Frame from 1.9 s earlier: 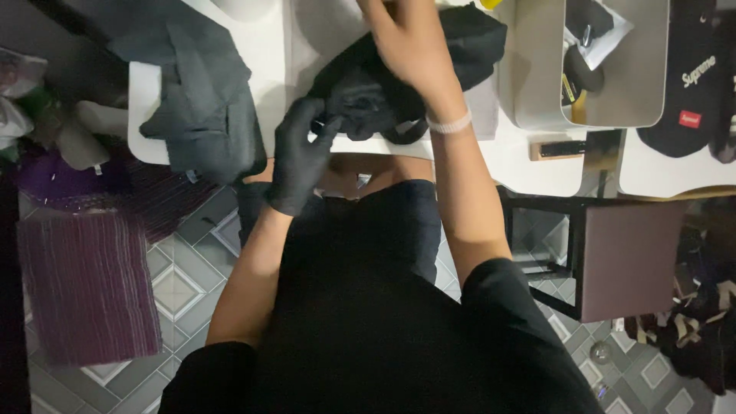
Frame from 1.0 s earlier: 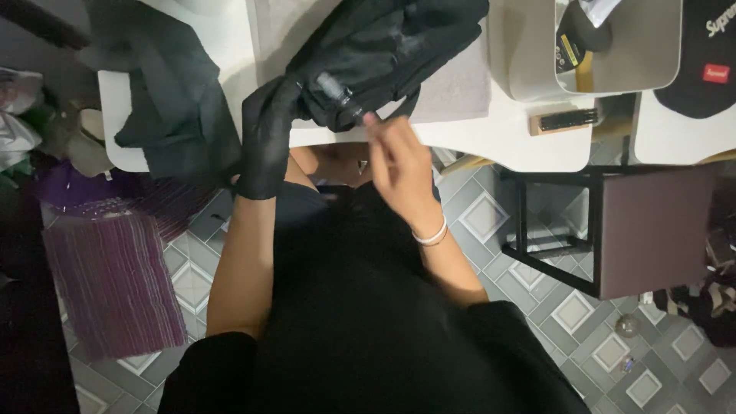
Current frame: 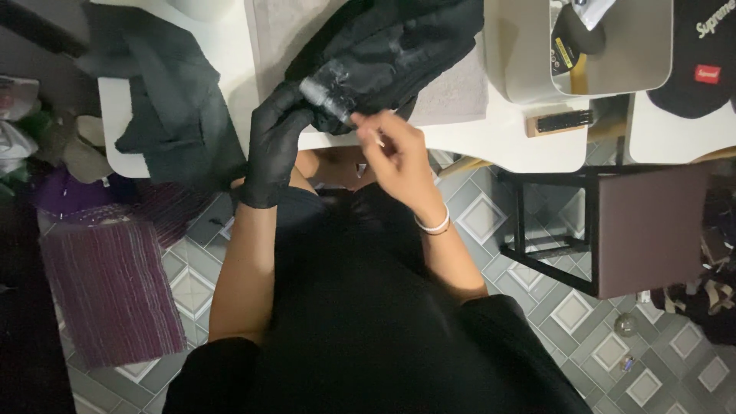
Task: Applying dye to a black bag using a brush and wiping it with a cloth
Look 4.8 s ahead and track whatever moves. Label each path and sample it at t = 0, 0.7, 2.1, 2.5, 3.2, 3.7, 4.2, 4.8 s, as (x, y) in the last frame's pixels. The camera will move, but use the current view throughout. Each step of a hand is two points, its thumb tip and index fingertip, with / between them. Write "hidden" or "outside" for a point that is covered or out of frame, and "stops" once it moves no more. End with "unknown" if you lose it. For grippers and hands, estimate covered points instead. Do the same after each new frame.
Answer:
clear toothbrush: (331, 103) (350, 120) (365, 84) (408, 61) (407, 85) (424, 58) (430, 54) (433, 70)
left hand: (308, 101)/(313, 81) (309, 103)/(308, 80) (307, 94)/(307, 72) (307, 101)/(304, 74) (300, 84)/(306, 78) (301, 90)/(310, 85) stops
right hand: (364, 127)/(361, 134) (381, 138)/(379, 145) (387, 106)/(382, 102) (411, 103)/(407, 102) (423, 116)/(420, 117) (450, 96)/(449, 97) (456, 93)/(450, 75) (448, 104)/(443, 101)

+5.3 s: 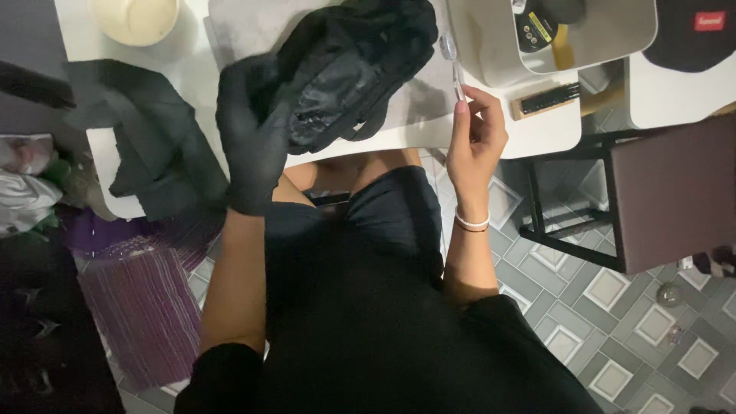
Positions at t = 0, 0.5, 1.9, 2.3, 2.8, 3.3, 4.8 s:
black fabric bag: (351, 71) hidden (333, 79) (331, 80) (354, 82) (362, 81) (362, 71)
clear toothbrush: (455, 71) (466, 74) hidden outside outside (397, 76) (428, 28)

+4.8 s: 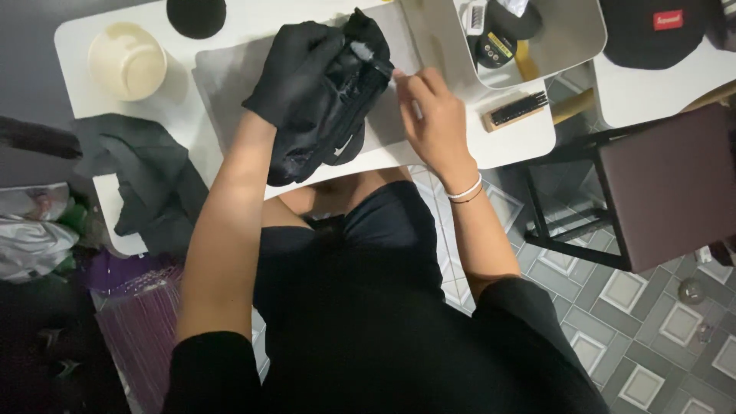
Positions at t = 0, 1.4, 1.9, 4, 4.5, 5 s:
black fabric bag: (331, 103) (331, 105) (333, 107) (313, 116) stops
clear toothbrush: (378, 63) (380, 96) (364, 101) (380, 61) (172, 39) hidden
round black sponge pad: (197, 15) (197, 15) (197, 15) hidden (145, 143) (173, 186)
left hand: (340, 40)/(343, 51) (338, 39)/(336, 56) (333, 55)/(331, 52) unknown
right hand: (399, 85)/(402, 88) (401, 115)/(401, 121) (384, 122)/(378, 121) (405, 85)/(392, 79) (200, 39)/(186, 37) unknown

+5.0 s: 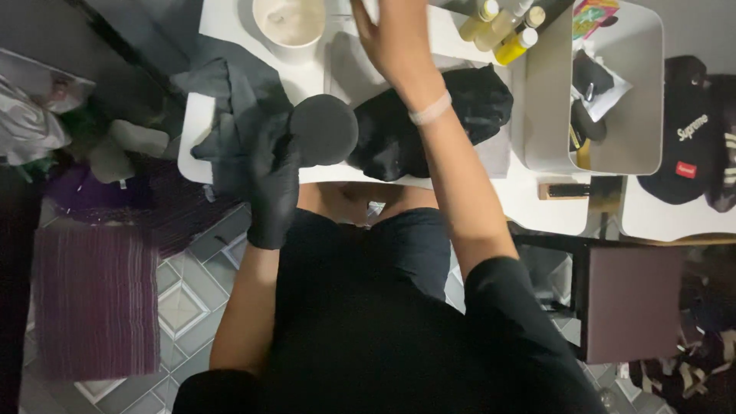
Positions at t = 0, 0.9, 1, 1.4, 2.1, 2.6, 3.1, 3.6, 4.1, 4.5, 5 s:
black fabric bag: (416, 129) (418, 118) (419, 113) (415, 122) (421, 117) (423, 118) (425, 119) (426, 120) (420, 128) (425, 117) (428, 120)
round black sponge pad: (323, 130) (477, 158) (437, 147) (476, 118) (402, 165) (405, 156) (409, 163) (402, 155) (488, 129) (441, 146) (536, 133)
left hand: (295, 141)/(293, 122) (385, 148)/(364, 139) (380, 152)/(364, 144) (379, 152)/(373, 150) (378, 144)/(376, 142) (366, 153)/(373, 153) (369, 159)/(376, 155) (373, 165)/(379, 162) (370, 162)/(373, 157) (417, 162)/(420, 118) (426, 147)/(428, 112)

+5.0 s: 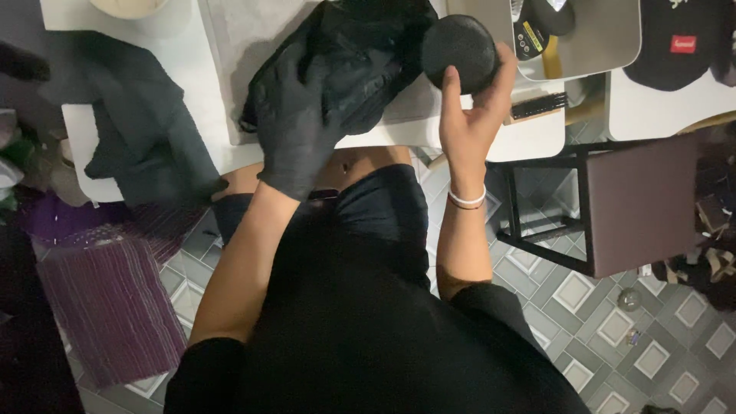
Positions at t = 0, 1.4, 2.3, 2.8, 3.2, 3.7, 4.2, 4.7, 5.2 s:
round black sponge pad: (459, 54) (393, 53) (404, 29) (424, 16) (392, 35) (431, 58) (437, 51) stops
left hand: (335, 105)/(320, 62) (346, 65)/(348, 46) (339, 56)/(341, 27) (340, 59)/(344, 54) (334, 52)/(339, 45) (318, 46)/(322, 33) (320, 42)/(318, 44) stops
right hand: (454, 69)/(482, 47) (383, 66)/(425, 31) (367, 77)/(386, 48) (423, 21)/outside (381, 65)/(383, 45) (438, 63)/(439, 29) outside outside outside

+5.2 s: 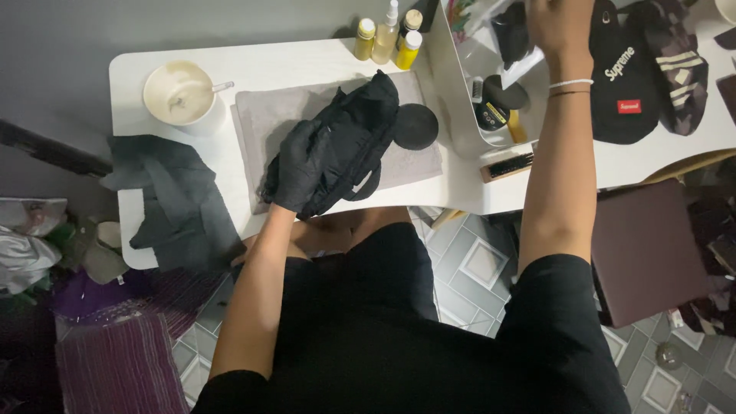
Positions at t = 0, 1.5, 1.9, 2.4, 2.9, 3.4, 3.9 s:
white wiping cloth: hidden (526, 62) (545, 68) (380, 118) (327, 149) (362, 92) (369, 110)
white packet with black contents: (508, 37) (487, 89) stops
left hand: (325, 127)/(325, 125) (325, 131)/(326, 128) (326, 134)/(326, 127) (326, 131)/(330, 126) (323, 128)/(316, 140) (323, 129)/(328, 132) (325, 127)/(330, 130)
right hand: outside (549, 54)/(551, 62) (543, 70)/(554, 53) (394, 154)/(382, 134) (330, 169)/(320, 159) (368, 135)/(353, 111) (361, 137)/(355, 124)

